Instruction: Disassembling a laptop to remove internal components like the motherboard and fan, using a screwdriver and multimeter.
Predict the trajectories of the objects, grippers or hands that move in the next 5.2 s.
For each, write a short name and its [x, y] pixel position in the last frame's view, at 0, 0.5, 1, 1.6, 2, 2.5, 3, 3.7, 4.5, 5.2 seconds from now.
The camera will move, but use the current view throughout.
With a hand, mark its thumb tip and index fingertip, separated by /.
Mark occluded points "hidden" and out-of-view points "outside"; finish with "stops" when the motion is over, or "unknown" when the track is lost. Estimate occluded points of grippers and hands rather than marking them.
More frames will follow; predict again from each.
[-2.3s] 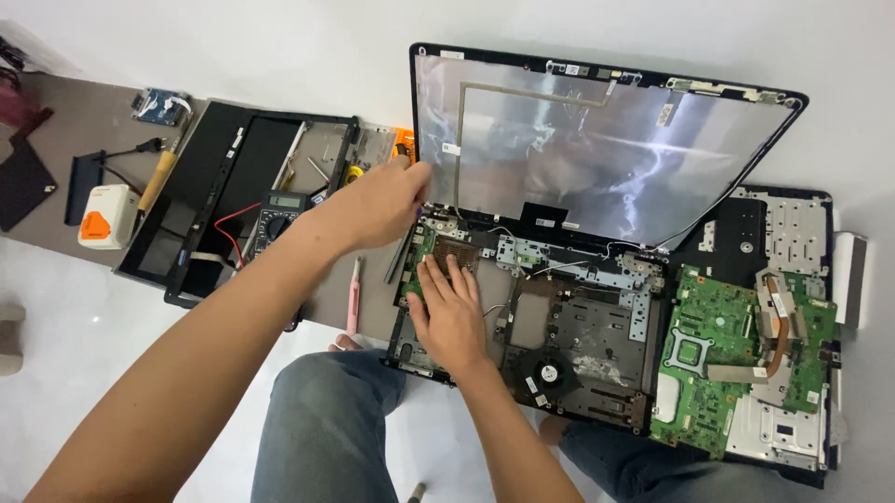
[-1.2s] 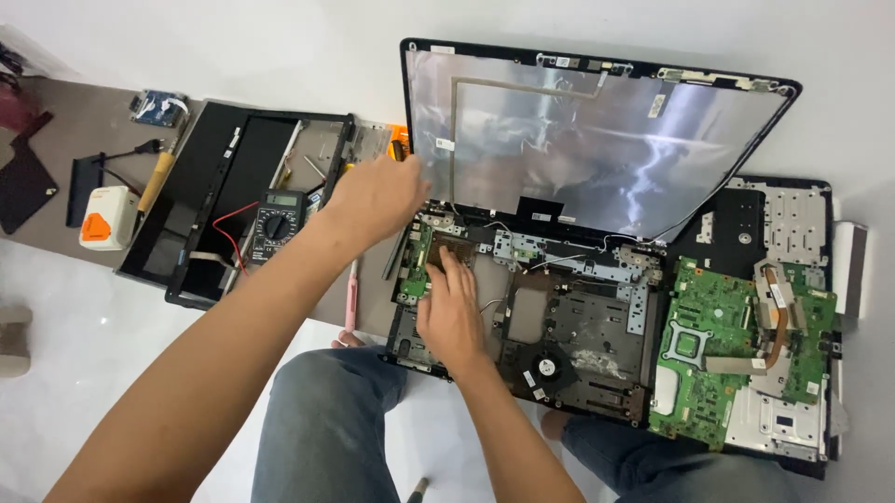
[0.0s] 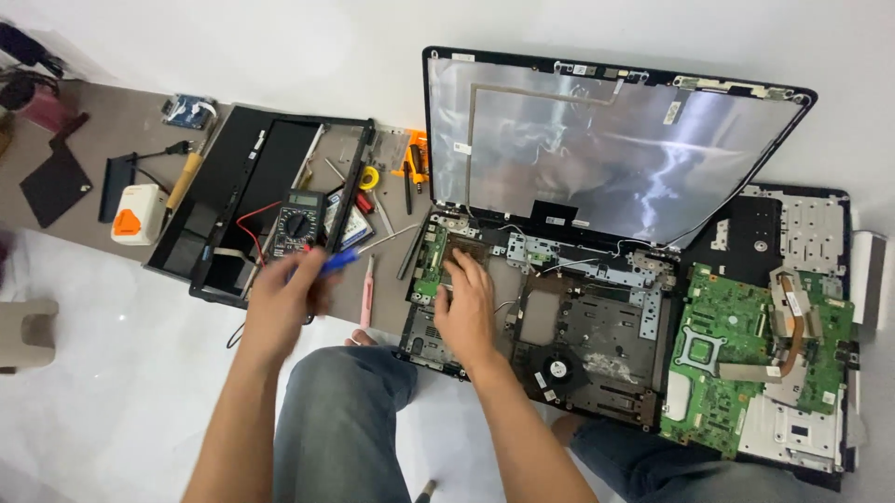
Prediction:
blue-handled screwdriver: [350, 254] [318, 281] [329, 234] [338, 181] [347, 173] [342, 218] [428, 340] [500, 392] [528, 395] [525, 398]
left hand: [321, 254]/[328, 266] [295, 304]/[317, 297] [335, 238]/[322, 236] [335, 187]/[326, 177] [346, 177]/[338, 166] [351, 226]/[340, 210] [415, 360]/[414, 336] [489, 412]/[488, 390] [514, 415]/[511, 394] [511, 417]/[505, 397]
right hand: [442, 289]/[443, 262] [437, 286]/[441, 264] [437, 285]/[441, 266] [437, 284]/[440, 265] [436, 285]/[439, 264] [451, 281]/[450, 260] [502, 313]/[485, 302] [615, 381]/[594, 369] [629, 382]/[604, 373] [627, 379]/[601, 371]

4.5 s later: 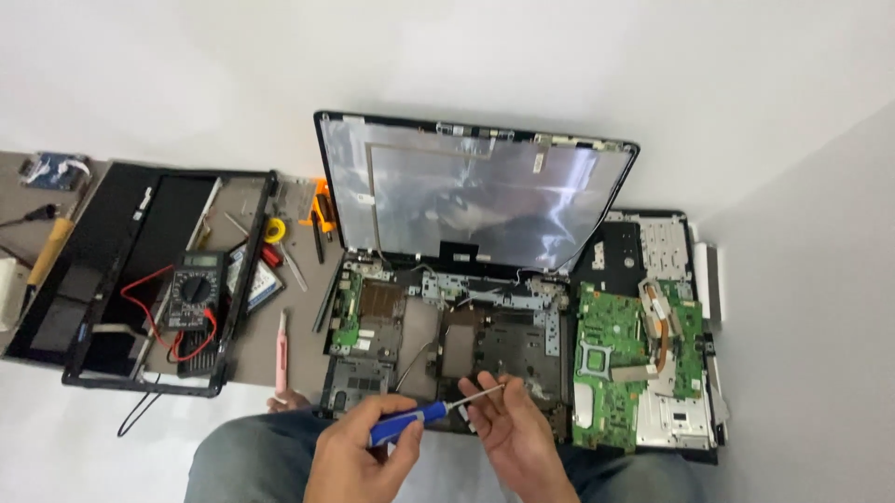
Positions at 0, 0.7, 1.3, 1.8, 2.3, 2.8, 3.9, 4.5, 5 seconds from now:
blue-handled screwdriver: [431, 412] [429, 415] [429, 416] [460, 329] [464, 308] [457, 304] [461, 305] [463, 311] [467, 310]
left hand: [415, 432]/[411, 413] [414, 435]/[408, 417] [407, 414]/[411, 441] [427, 308]/[430, 352] [444, 292]/[442, 311] [439, 288]/[441, 294] [445, 296]/[446, 300] [436, 287]/[443, 316] [442, 288]/[445, 322]
right hand: [520, 386]/[500, 381] [518, 383]/[497, 379] [511, 377]/[502, 376] [537, 326]/[537, 325] [537, 313]/[539, 312] [522, 322]/[523, 314] [537, 315]/[529, 309] stops

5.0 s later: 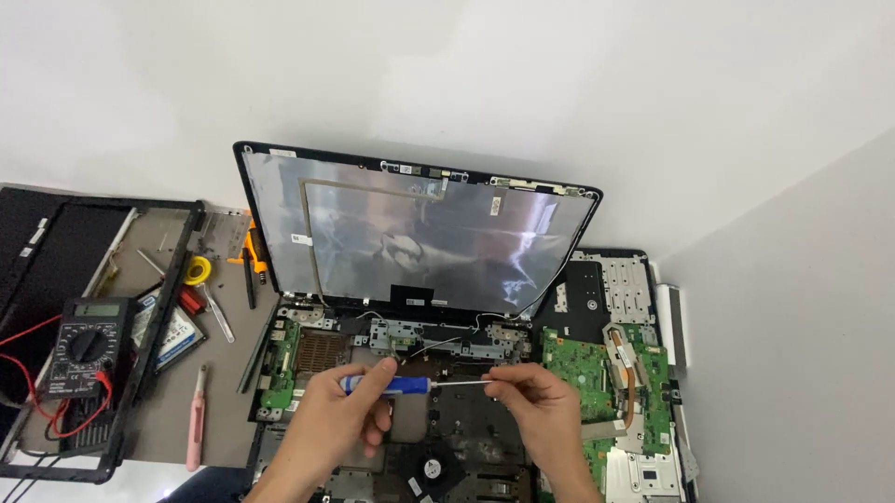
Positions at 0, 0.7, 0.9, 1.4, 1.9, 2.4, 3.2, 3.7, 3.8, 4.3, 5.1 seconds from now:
blue-handled screwdriver: [415, 384] [408, 379] [408, 379] [416, 390] [434, 409] [423, 397] [418, 391] [457, 327] [463, 328] [477, 328] hidden
left hand: [384, 362]/[387, 405] [378, 360]/[383, 399] [378, 359]/[386, 393] [400, 390]/[391, 400] [427, 428]/[415, 413] [415, 415]/[409, 400] [403, 409]/[401, 392] [458, 334]/[447, 318] [463, 335]/[452, 319] [480, 332]/[463, 325] [515, 318]/[549, 275]
right hand: [491, 390]/[493, 375] [491, 384]/[488, 361] [489, 385]/[487, 361] [482, 388]/[482, 365] [482, 389]/[481, 367] [481, 388]/[480, 365] [483, 388]/[493, 349] [489, 387]/[506, 356] stops

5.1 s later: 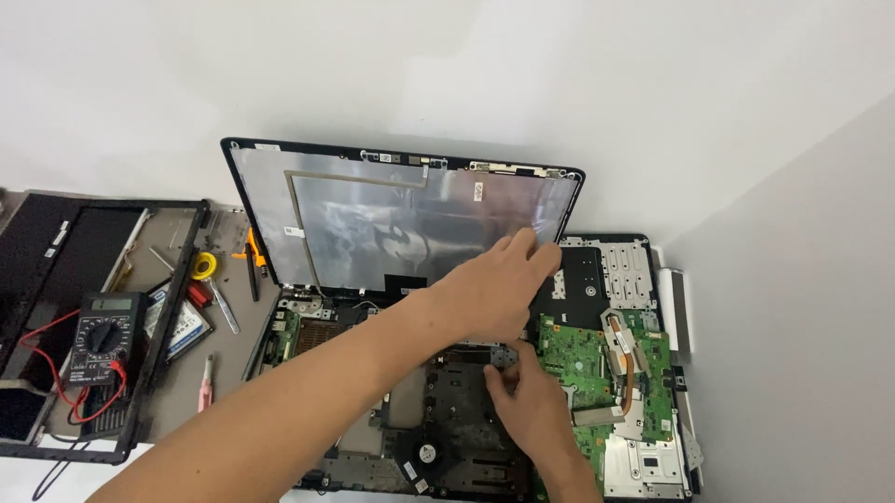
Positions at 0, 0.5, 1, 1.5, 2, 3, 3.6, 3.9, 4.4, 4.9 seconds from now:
blue-handled screwdriver: hidden hidden hidden [544, 300] [571, 332] [501, 260] [504, 277] [520, 285] [512, 280] [513, 274]
left hand: [512, 305]/[545, 260] [529, 310]/[544, 268] [526, 293]/[522, 268] [525, 315]/[537, 283] [486, 316]/[492, 303] [505, 283]/[510, 249] [504, 295]/[511, 262] [514, 305]/[529, 273] [509, 303]/[519, 269] [509, 293]/[518, 263]
right hand: [491, 376]/[509, 349] [492, 376]/[507, 352] [494, 375]/[511, 343] [493, 375]/[509, 362] [556, 343]/[559, 352] [524, 349]/[519, 339] [498, 368]/[505, 328] stops

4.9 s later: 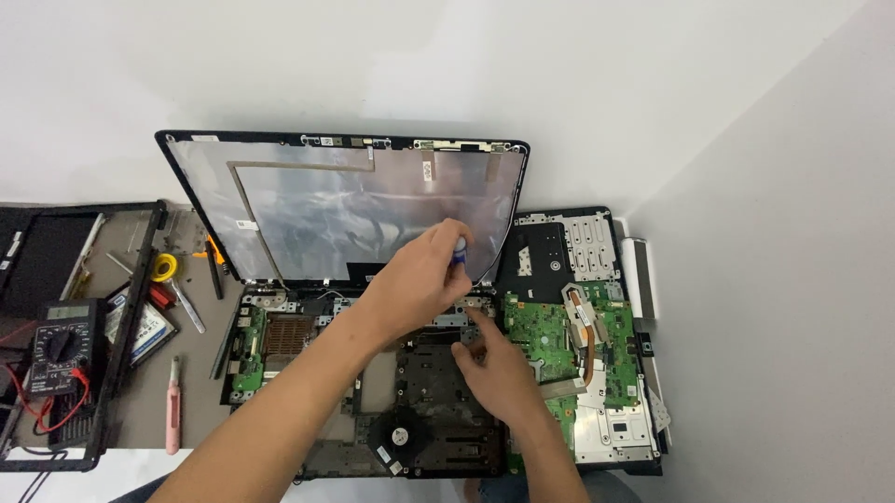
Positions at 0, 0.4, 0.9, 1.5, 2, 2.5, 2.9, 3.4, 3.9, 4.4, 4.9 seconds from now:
blue-handled screwdriver: [459, 254] hidden hidden hidden hidden hidden hidden [452, 261] [56, 287] [78, 298] [74, 286]
left hand: [456, 274]/[462, 242] [498, 260]/[465, 250] [467, 282]/[486, 249] [472, 286]/[481, 260] [468, 272]/[467, 259] [478, 291]/[475, 264] [466, 269]/[456, 273] [453, 268]/[417, 263] [25, 318]/[63, 316] [78, 317]/[70, 311] [81, 296]/[58, 292]
right hand: [457, 352]/[468, 312] [458, 352]/[468, 314] [458, 351]/[468, 315] [459, 352]/[466, 317] [456, 355]/[470, 310] [457, 355]/[468, 314] [456, 356]/[468, 313] [450, 359]/[471, 316] [424, 367]/[444, 323] [437, 351]/[438, 333] [465, 341]/[466, 328]

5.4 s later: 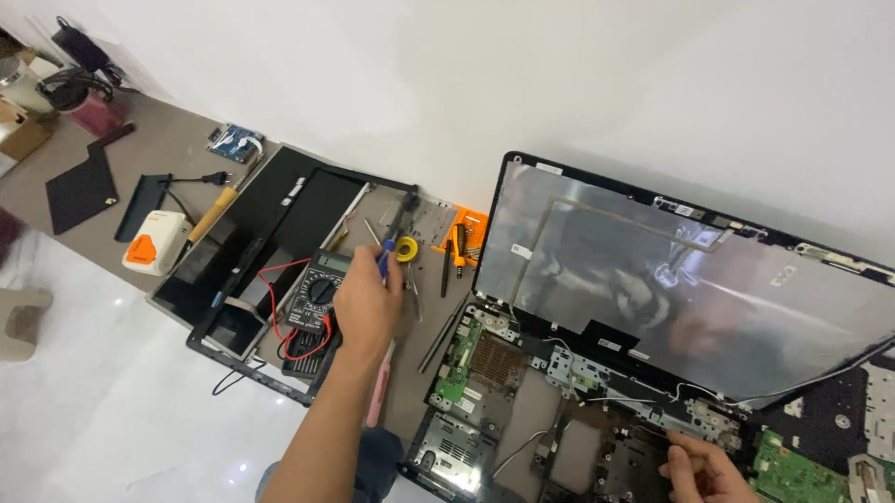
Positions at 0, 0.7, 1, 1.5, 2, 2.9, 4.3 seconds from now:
blue-handled screwdriver: [387, 251] [381, 244] [389, 242] [400, 241] [396, 237] [393, 233] [375, 235]
left hand: [391, 258]/[378, 256] [385, 248]/[371, 242] [392, 247]/[381, 238] [401, 250]/[390, 239] [395, 249]/[386, 236] [390, 250]/[380, 232] [377, 241]/[367, 233]

